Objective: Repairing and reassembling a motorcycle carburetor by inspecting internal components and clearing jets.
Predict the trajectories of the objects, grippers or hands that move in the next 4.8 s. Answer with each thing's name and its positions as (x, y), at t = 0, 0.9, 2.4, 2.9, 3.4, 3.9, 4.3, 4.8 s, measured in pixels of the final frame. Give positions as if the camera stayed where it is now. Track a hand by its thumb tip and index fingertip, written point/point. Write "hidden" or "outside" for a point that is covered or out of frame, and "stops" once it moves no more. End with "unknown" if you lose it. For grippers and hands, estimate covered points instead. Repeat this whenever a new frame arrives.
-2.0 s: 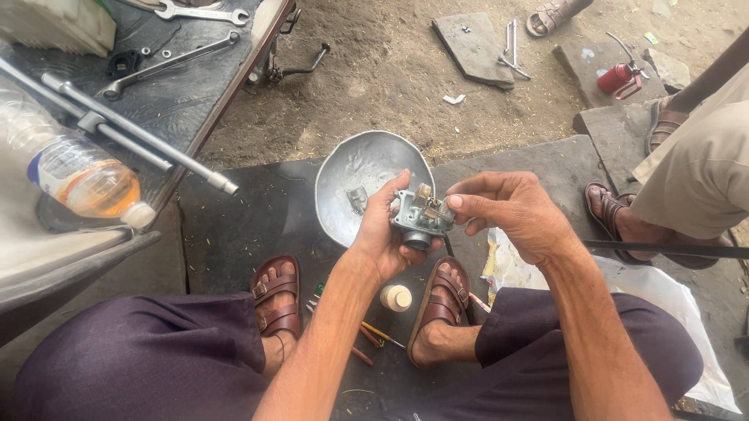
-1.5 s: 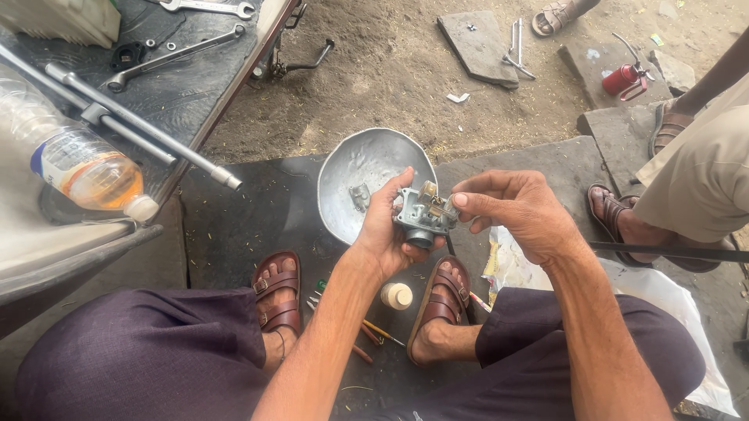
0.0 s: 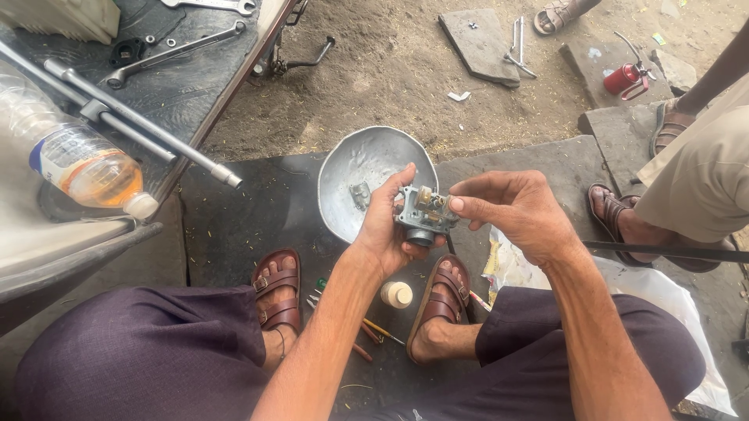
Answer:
grey metal carburetor body with float: (425, 214) (419, 212) (417, 207) (416, 208) (415, 209) (399, 197) (350, 172) (359, 191)
left hand: (408, 164)/(442, 203) (404, 159)/(439, 194) (410, 189)/(429, 188) (411, 205)/(436, 194) (408, 215)/(433, 186) (393, 203)/(415, 180) (341, 177)/(367, 148) (347, 196)/(371, 173)
right hand: (456, 207)/(454, 195) (450, 217)/(447, 198) (415, 237)/(435, 179) (416, 237)/(431, 183) (414, 238)/(433, 179) (442, 209)/(460, 147) (404, 196)/(405, 193) (391, 211)/(394, 210)

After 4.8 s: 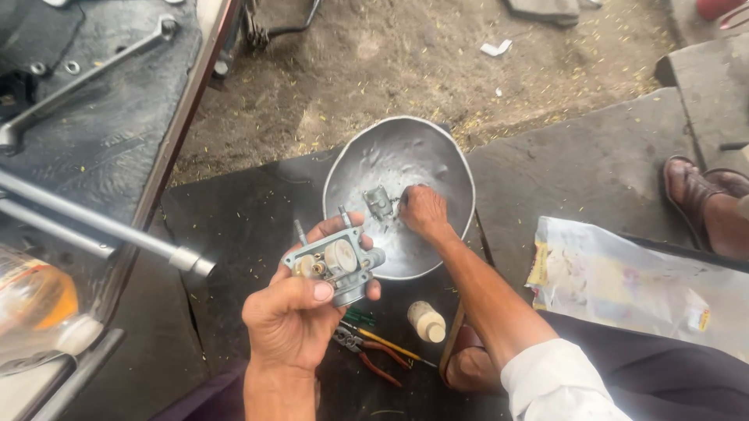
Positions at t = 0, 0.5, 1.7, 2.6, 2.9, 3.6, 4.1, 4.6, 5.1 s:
grey metal carburetor body with float: (335, 264) (333, 260) (371, 347) (370, 345) (373, 346) (376, 345) (378, 345) (380, 348) (380, 351)
left hand: (314, 291)/(354, 221) (317, 288)/(357, 221) (365, 381)/(400, 298) (363, 378)/(393, 288) (366, 383)/(398, 286) (370, 384)/(399, 282) (372, 385)/(403, 283) (370, 391)/(406, 285) (373, 393)/(408, 289)
right hand: (401, 203)/(405, 200) (401, 200)/(404, 195) (439, 403)/(428, 368) (437, 385)/(453, 362) (437, 380)/(451, 359) (439, 379)/(454, 366) (441, 378)/(456, 368) (438, 377)/(452, 364) (438, 377)/(454, 363)

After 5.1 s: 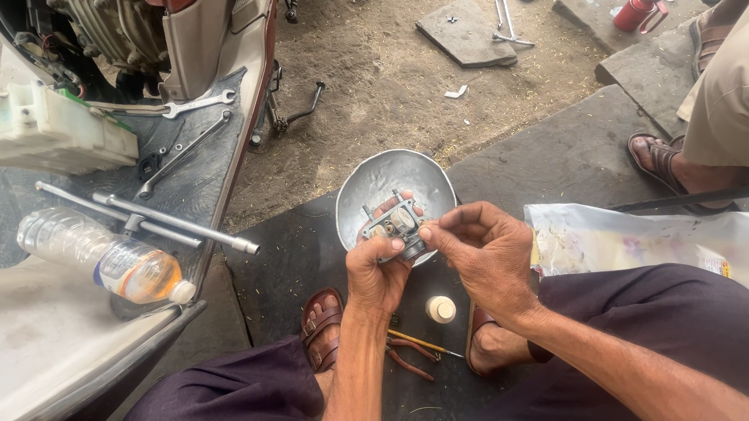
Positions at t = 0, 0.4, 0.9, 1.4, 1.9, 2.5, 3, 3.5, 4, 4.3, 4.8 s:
left hand: (394, 248)/(405, 196) (399, 244)/(412, 199) (396, 240)/(408, 202) (394, 240)/(413, 209) (395, 239)/(413, 211) (402, 241)/(420, 212) (404, 239)/(422, 218) (399, 235)/(415, 223) (396, 235)/(410, 219) (399, 236)/(416, 220) (402, 238)/(419, 227)
right hand: (431, 234)/(440, 227) (432, 229)/(446, 219) (432, 229)/(445, 224) (434, 228)/(445, 219) (431, 228)/(447, 222) (432, 228)/(447, 224) (429, 230)/(451, 218) (428, 234)/(445, 226) (434, 236)/(426, 226) stops

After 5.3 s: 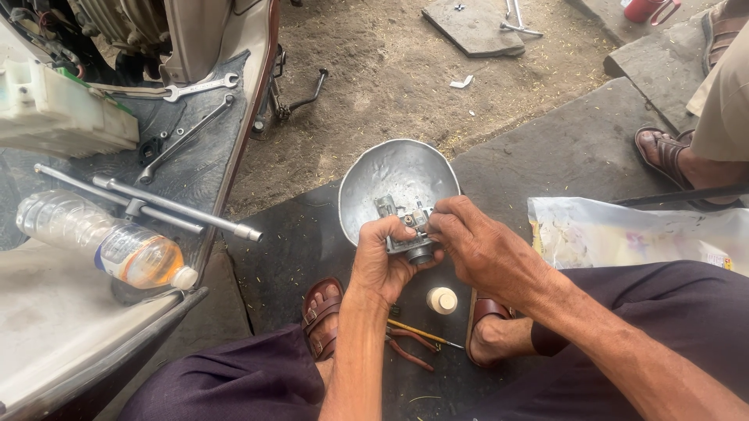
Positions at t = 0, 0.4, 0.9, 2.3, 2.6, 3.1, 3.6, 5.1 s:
left hand: (407, 230)/(425, 219) (407, 231)/(422, 222) (408, 234)/(426, 220) (409, 237)/(431, 221) (409, 237)/(431, 221) (409, 239)/(432, 221) (407, 239)/(433, 221) (398, 233)/(418, 205)
right hand: (447, 240)/(434, 223) (434, 245)/(434, 225) (436, 259)/(424, 211) (445, 240)/(425, 215) (444, 242)/(424, 219) (445, 243)/(428, 221) (444, 243)/(423, 219) (436, 243)/(433, 225)

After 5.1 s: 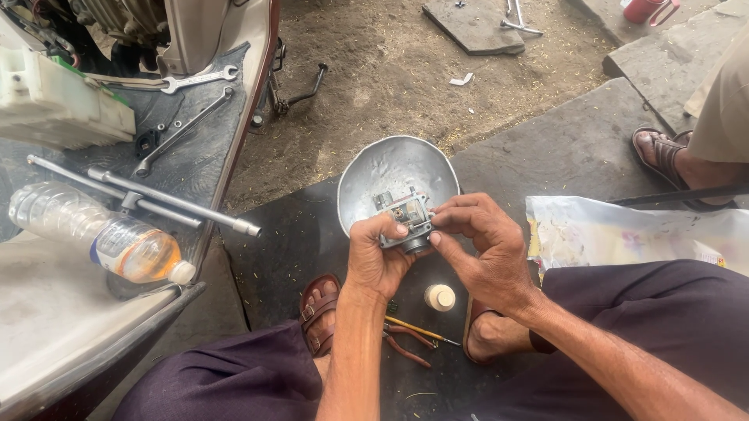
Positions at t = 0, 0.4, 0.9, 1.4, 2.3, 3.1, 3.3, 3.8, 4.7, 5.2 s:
grey metal carburetor body with float: (406, 222) (408, 223) (410, 222) (408, 221) (411, 221) (413, 215) (386, 195) (483, 125) (454, 123) (449, 127)
left hand: (398, 230)/(418, 202) (401, 230)/(421, 196) (406, 232)/(422, 195) (408, 232)/(420, 195) (380, 201)/(414, 191) (382, 198)/(407, 183) (353, 174)/(383, 151) (567, 132)/(534, 53) (508, 122)/(490, 66) (505, 109)/(491, 59)
right hand: (436, 240)/(434, 222) (437, 239)/(436, 222) (436, 234)/(439, 216) (437, 233)/(438, 222) (437, 229)/(436, 219) (419, 239)/(433, 220) (422, 248)/(436, 230) (473, 251)/(498, 225) (451, 240)/(477, 194) (445, 242)/(468, 195)

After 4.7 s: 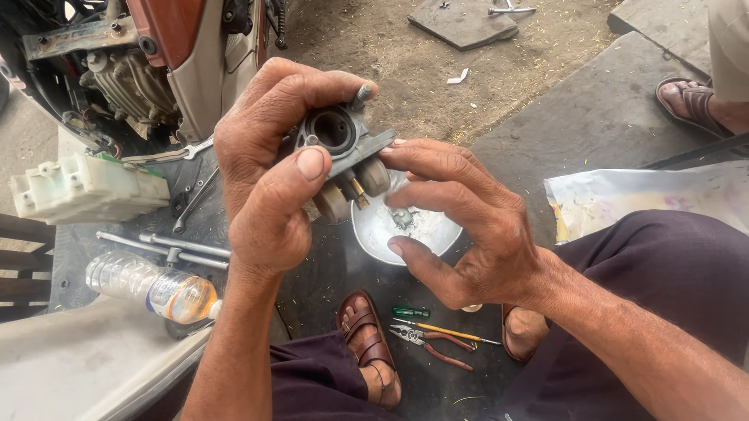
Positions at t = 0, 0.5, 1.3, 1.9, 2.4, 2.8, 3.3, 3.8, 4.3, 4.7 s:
grey metal carburetor body with float: (343, 152) (343, 154) (344, 157) (343, 158) (344, 158) (344, 157) (347, 169) stops
left hand: (327, 159)/(356, 102) (320, 151)/(358, 95) (325, 164)/(358, 108) (323, 162)/(356, 107) (324, 160)/(359, 109) (306, 174)/(358, 112) (322, 221)/(361, 121) (324, 223)/(363, 124) (322, 222)/(363, 122) (328, 220)/(363, 119)
right hand: (394, 241)/(396, 200) (394, 243)/(394, 200) (388, 241)/(397, 216) (394, 243)/(390, 201) (394, 241)/(388, 216) (393, 243)/(387, 222) (396, 240)/(392, 223) (394, 241)/(407, 213) (395, 243)/(402, 213) (397, 242)/(410, 213)

